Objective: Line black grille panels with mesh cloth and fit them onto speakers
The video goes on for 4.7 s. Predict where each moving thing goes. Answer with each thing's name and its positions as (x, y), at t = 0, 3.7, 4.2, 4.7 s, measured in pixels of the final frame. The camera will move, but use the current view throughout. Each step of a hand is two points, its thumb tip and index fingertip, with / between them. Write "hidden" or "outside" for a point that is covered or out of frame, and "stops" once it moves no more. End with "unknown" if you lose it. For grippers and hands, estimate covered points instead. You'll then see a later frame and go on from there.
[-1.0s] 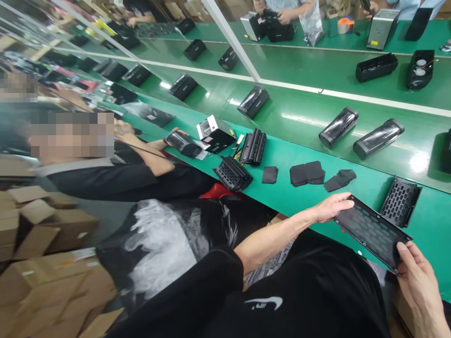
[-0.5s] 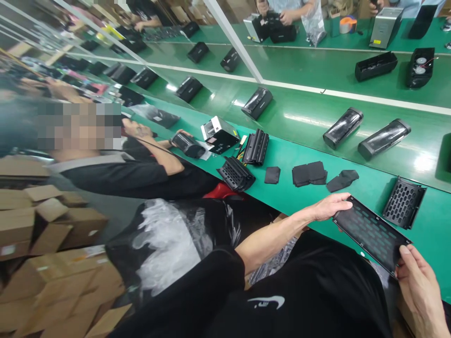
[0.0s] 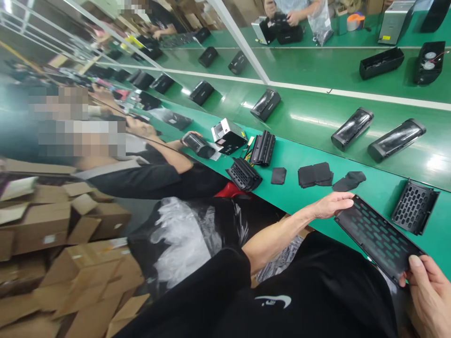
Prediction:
black grille panel with mesh lining: (379, 238) hidden (365, 214) (394, 201)
black cylindrical speaker: (397, 140) hidden (355, 207) (387, 180)

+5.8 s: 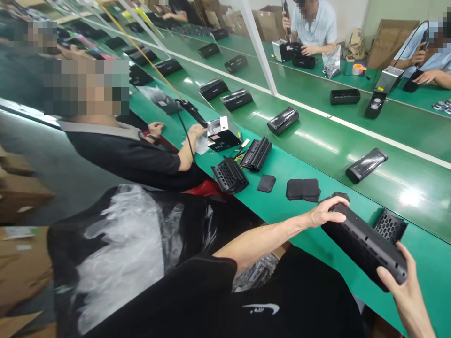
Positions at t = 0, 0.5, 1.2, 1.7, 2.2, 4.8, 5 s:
black grille panel with mesh lining: (356, 252) (395, 222) (432, 195) hidden hidden hidden hidden
black cylindrical speaker: (364, 241) (395, 216) (421, 195) (421, 195) hidden hidden hidden
black perforated grille panel: (390, 226) (390, 226) (390, 226) (362, 247) (331, 230) (293, 299) (337, 281)
black mesh cloth: (335, 199) (335, 199) (339, 203) (322, 216) (329, 241) (309, 261) (345, 252)
left hand: (346, 221)/(349, 207) (337, 201)/(335, 204) (338, 211)/(335, 213) (320, 202)/(318, 207) (335, 239)/(332, 231) (278, 283)/(287, 263) (307, 259)/(311, 245)

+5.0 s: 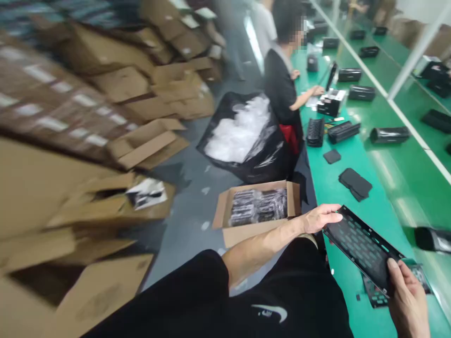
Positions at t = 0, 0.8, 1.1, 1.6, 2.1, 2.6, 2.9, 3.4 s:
black perforated grille panel: (364, 249) (381, 260) (385, 264) (384, 264) (387, 269) (388, 269) (390, 269) (388, 266)
black mesh cloth: (362, 250) (381, 257) (386, 261) (385, 262) (388, 268) (389, 267) (391, 268) (389, 264)
left hand: (343, 219)/(344, 218) (374, 224)/(375, 226) (378, 225)/(378, 229) (378, 232)/(377, 233) (373, 238)/(380, 237) (373, 237)/(382, 237) stops
right hand: (386, 261)/(383, 264) (404, 281)/(396, 289) (411, 283)/(401, 295) (410, 282)/(401, 288) (415, 291)/(402, 293) (415, 292)/(402, 293) (423, 293)/(408, 302) (422, 295)/(411, 300)

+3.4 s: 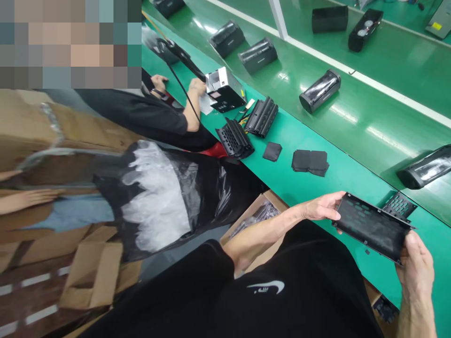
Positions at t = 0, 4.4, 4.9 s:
black cylindrical speaker: (426, 169) (389, 157) (391, 209)
black perforated grille panel: (371, 227) (371, 178) (361, 232)
left hand: (341, 221)/(352, 205) (368, 150)/(375, 134) (342, 197)/(379, 107)

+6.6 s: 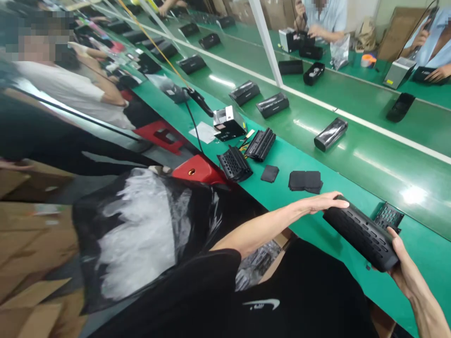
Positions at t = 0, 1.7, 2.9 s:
black cylindrical speaker: (362, 233) (381, 226) (378, 233)
black perforated grille panel: (358, 238) (381, 227) (378, 234)
left hand: (350, 206)/(347, 202) (371, 191)/(370, 187) (368, 194)/(365, 192)
right hand: (389, 235)/(385, 228) (399, 247)/(392, 239) (396, 257)/(385, 248)

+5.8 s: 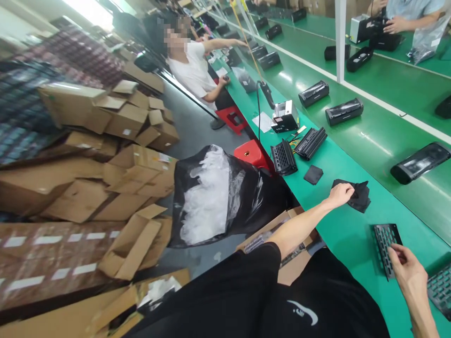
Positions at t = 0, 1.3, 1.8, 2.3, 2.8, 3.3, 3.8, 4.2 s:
black perforated grille panel: (388, 248) (395, 242) (395, 249) (395, 252) (393, 257) (420, 297) (434, 311) (433, 307)
black mesh cloth: (354, 192) (339, 184) (378, 245) (385, 252) (384, 259) (412, 297) (429, 311) (433, 310)
left hand: (352, 191)/(353, 194) (321, 164)/(332, 167) (366, 209)/(372, 219) (386, 230)/(391, 226) (388, 234)/(387, 231) (410, 260)/(402, 247) (417, 281)/(416, 257) (421, 273)/(418, 255)

